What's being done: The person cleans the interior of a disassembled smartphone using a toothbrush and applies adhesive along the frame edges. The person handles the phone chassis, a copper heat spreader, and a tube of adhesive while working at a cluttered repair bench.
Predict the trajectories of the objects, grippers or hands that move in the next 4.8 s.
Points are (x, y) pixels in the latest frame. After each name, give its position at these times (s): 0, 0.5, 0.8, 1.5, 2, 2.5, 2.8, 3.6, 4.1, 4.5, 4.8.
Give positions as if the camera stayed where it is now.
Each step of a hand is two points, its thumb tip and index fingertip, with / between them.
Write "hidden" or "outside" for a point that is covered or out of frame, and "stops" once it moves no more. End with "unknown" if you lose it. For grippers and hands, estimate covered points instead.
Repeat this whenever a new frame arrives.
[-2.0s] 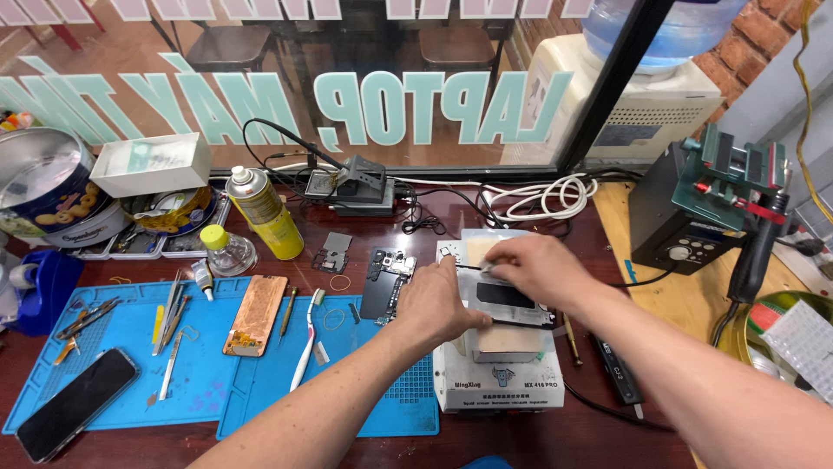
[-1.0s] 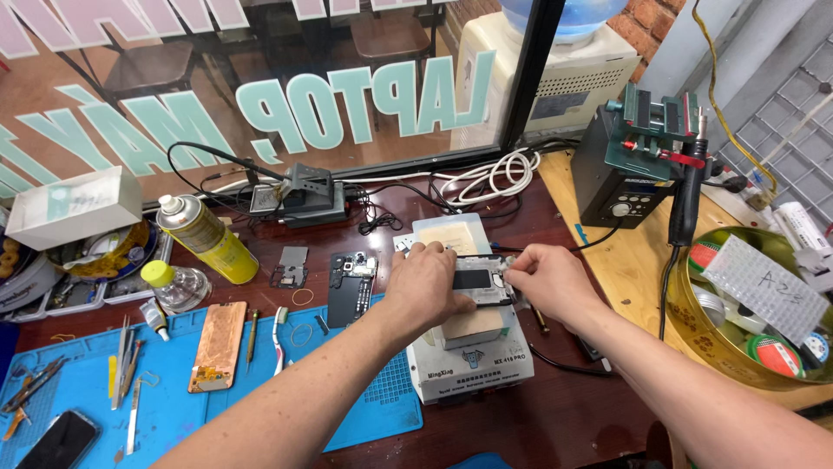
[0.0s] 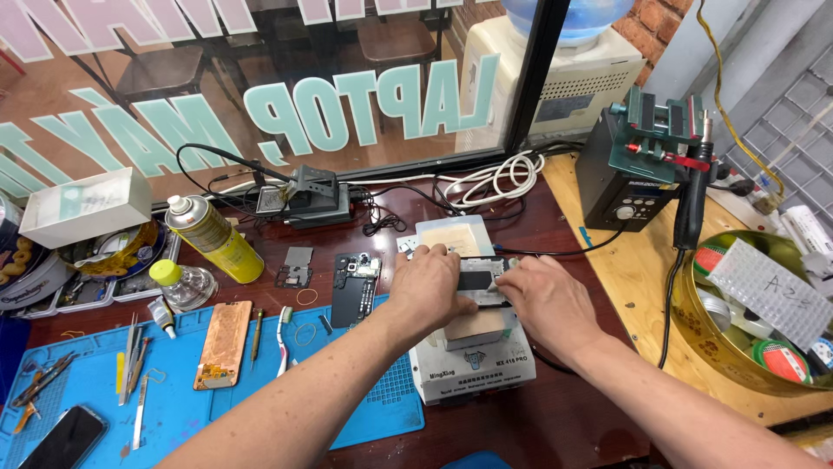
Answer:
crumpled gray-white wipe: (516, 285) (537, 295) (549, 300) (536, 278) (494, 256) (491, 273) (456, 243) (481, 299) (476, 302) (518, 270) hidden
left hand: (473, 314)/(451, 271) (474, 313)/(452, 272) (466, 307)/(453, 264) (449, 265)/(461, 264) (457, 305)/(444, 258) (471, 329)/(442, 281) (471, 326)/(443, 284) (470, 328)/(443, 276) (470, 328)/(443, 276) (473, 312)/(450, 265) (445, 323)/(452, 320)
right hand: (503, 288)/(504, 285) (513, 304)/(511, 298) (545, 287)/(542, 289) (535, 262)/(529, 266) (475, 235)/(473, 231) (488, 265)/(487, 259) (464, 240)/(463, 233) (485, 294)/(483, 290) (482, 295)/(482, 292) (519, 249)/(506, 255) (455, 302)/(498, 264)

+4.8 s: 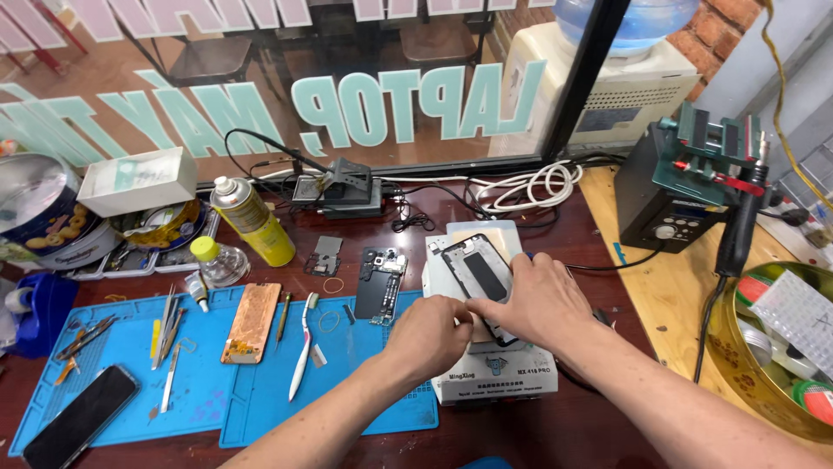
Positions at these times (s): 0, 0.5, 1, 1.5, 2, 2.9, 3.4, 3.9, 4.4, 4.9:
black and silver phone chassis: (487, 281) (487, 282) (506, 267) (484, 241) (472, 238) (479, 248) (477, 253) (467, 251) (458, 237) (446, 228)
crumpled gray-white wipe: hidden hidden hidden hidden (525, 285) (539, 291) (537, 293) (525, 251) (510, 262) (511, 279)
left hand: (464, 326)/(471, 324) (466, 338)/(473, 340) (471, 339)/(472, 339) (477, 251)/(503, 260) (458, 253)/(459, 247) (447, 254)/(458, 254) (446, 259)/(457, 260) (454, 262)/(458, 250) (452, 248)/(451, 234) (439, 241)/(440, 227)
right hand: (476, 306)/(523, 272) (466, 310)/(523, 273) (485, 270)/(519, 277) (491, 227)/(480, 258) (501, 237)/(487, 243) (516, 250)/(502, 255) (513, 257)/(498, 260) (526, 227)/(514, 217) (502, 249)/(498, 244) (505, 266)/(500, 261)

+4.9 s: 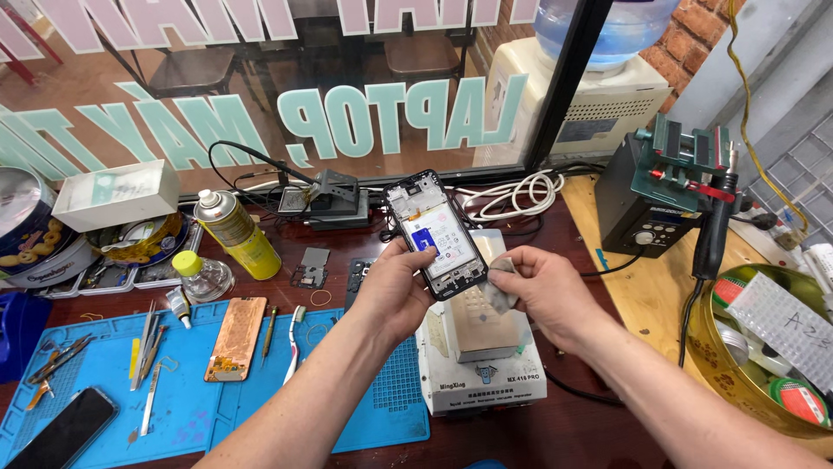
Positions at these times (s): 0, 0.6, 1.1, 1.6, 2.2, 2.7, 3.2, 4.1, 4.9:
black and silver phone chassis: (436, 236) (453, 267) (470, 263) (460, 242) (474, 251) (471, 252) (465, 265) (479, 287) (480, 280)
crumpled gray-white wipe: (501, 285) (609, 279) (615, 287) stops
left hand: (430, 249)/(430, 235) (439, 269)/(453, 257) (454, 266)/(466, 257) (459, 227)/(469, 231) (422, 258)/(426, 262) (447, 266)/(458, 268) (437, 268)/(450, 264) (456, 288)/(456, 285) (457, 287)/(452, 273)
right hand: (495, 272)/(490, 268) (627, 276)/(640, 265) (536, 269)/(525, 274) (463, 275)/(471, 244) (467, 283)/(496, 219) (499, 241)/(453, 255) (496, 266)/(484, 269) (509, 286)/(506, 288) (507, 283)/(504, 277)

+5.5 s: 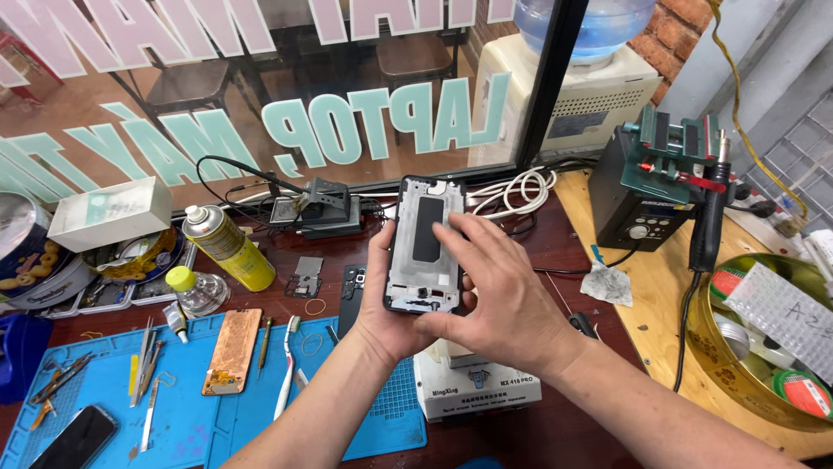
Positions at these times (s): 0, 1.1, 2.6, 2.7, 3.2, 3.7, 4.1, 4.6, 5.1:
black and silver phone chassis: (426, 245) (424, 252) (432, 298) (409, 306) (210, 321) (146, 320) (158, 331) stops
white and pink toothbrush: (288, 366) (288, 366) (288, 366) (288, 366) (288, 366) (267, 330) (173, 238) (210, 219) (213, 220)
left hand: (386, 220)/(450, 227) (383, 227)/(444, 234) (396, 249)/(457, 267) (374, 258)/(430, 272) (135, 280)/(230, 275) (86, 269)/(172, 277) (98, 277)/(188, 286) (114, 265)/(191, 285) (125, 262)/(192, 281)
right hand: (421, 336)/(446, 231) (410, 343)/(434, 241) (547, 227)/(545, 231) (506, 216)/(504, 219) (331, 345)/(329, 331) (312, 310)/(313, 295) (234, 227)/(229, 201) (242, 219)/(225, 201) (241, 221)/(225, 203)

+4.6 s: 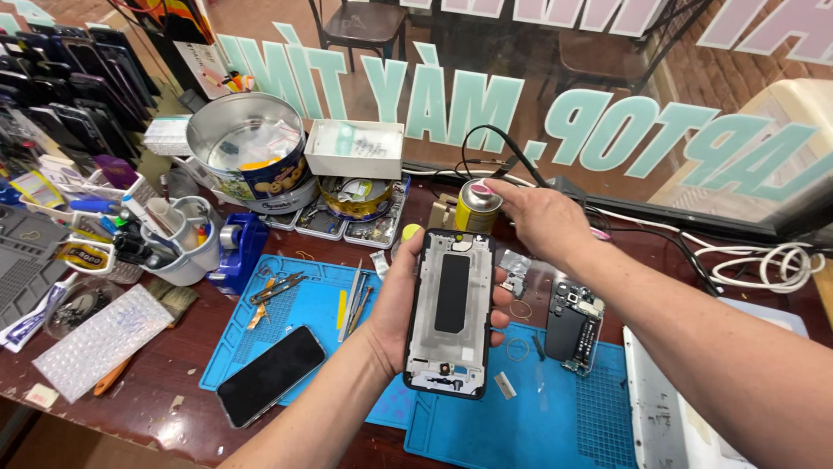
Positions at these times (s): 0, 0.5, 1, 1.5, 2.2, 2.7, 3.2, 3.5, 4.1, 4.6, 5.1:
black and silver phone chassis: (450, 310) (460, 314) (484, 321) (520, 330) (519, 327) (515, 325) (510, 322) stops
white and pink toothbrush: (540, 214) (541, 214) (599, 231) (659, 283) (673, 291) (703, 281) (665, 289) (657, 288) (657, 280) (675, 286) (681, 278)
left hand: (422, 225)/(503, 275) (435, 226)/(517, 275) (469, 230)/(542, 292) (507, 232)/(587, 302) (508, 230)/(587, 302) (504, 232)/(581, 299) (500, 232)/(574, 298) (502, 231)/(573, 300) (505, 232)/(573, 301) (498, 227)/(576, 293) (492, 228)/(572, 291)
right hand: (502, 207)/(486, 182) (500, 208)/(484, 183) (558, 231)/(535, 194) (601, 265)/(574, 232) (612, 274)/(588, 237) (619, 265)/(596, 230) (597, 266)/(573, 234) (594, 267)/(572, 236) (595, 267)/(577, 240) (603, 261)/(579, 233) (600, 254)/(581, 225)

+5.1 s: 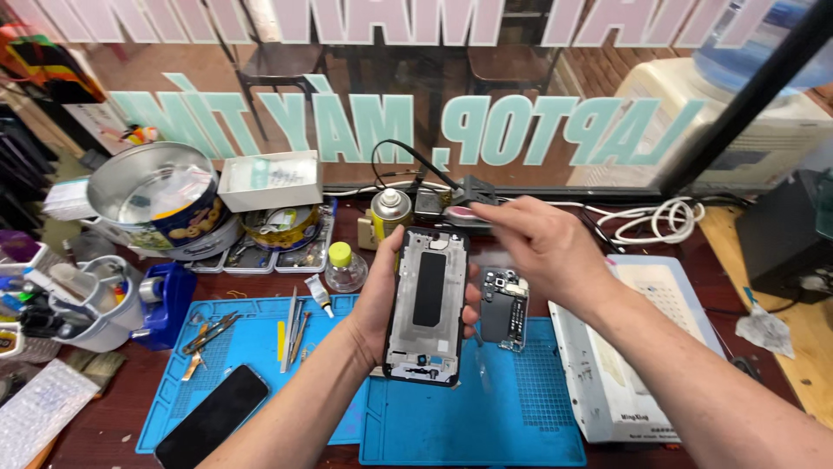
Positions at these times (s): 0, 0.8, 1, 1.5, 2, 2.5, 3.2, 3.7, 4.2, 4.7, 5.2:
black and silver phone chassis: (427, 305) (433, 309) (425, 304) (427, 300) (427, 304) (419, 304) (426, 247) (467, 247) (473, 245) (451, 239) (436, 230)
white and pink toothbrush: (518, 233) (497, 242) (525, 237) (509, 240) (510, 237) (539, 254) (545, 307) (583, 293) (603, 296) (574, 296) (563, 294)
left hand: (400, 224)/(476, 269) (415, 223)/(479, 279) (400, 225)/(475, 270) (399, 224)/(478, 264) (399, 225)/(478, 268) (391, 228)/(464, 272) (358, 207)/(446, 205) (405, 222)/(485, 208) (412, 225)/(497, 212) (386, 220)/(475, 211) (379, 207)/(462, 204)
right hand: (493, 231)/(473, 209) (484, 240)/(455, 218) (493, 234)/(470, 214) (491, 238)/(470, 214) (494, 241)/(475, 218) (505, 239)/(492, 219) (506, 290)/(498, 287) (573, 261)/(551, 278) (581, 293)/(562, 288) (559, 292)/(543, 279) (537, 296)/(518, 289)

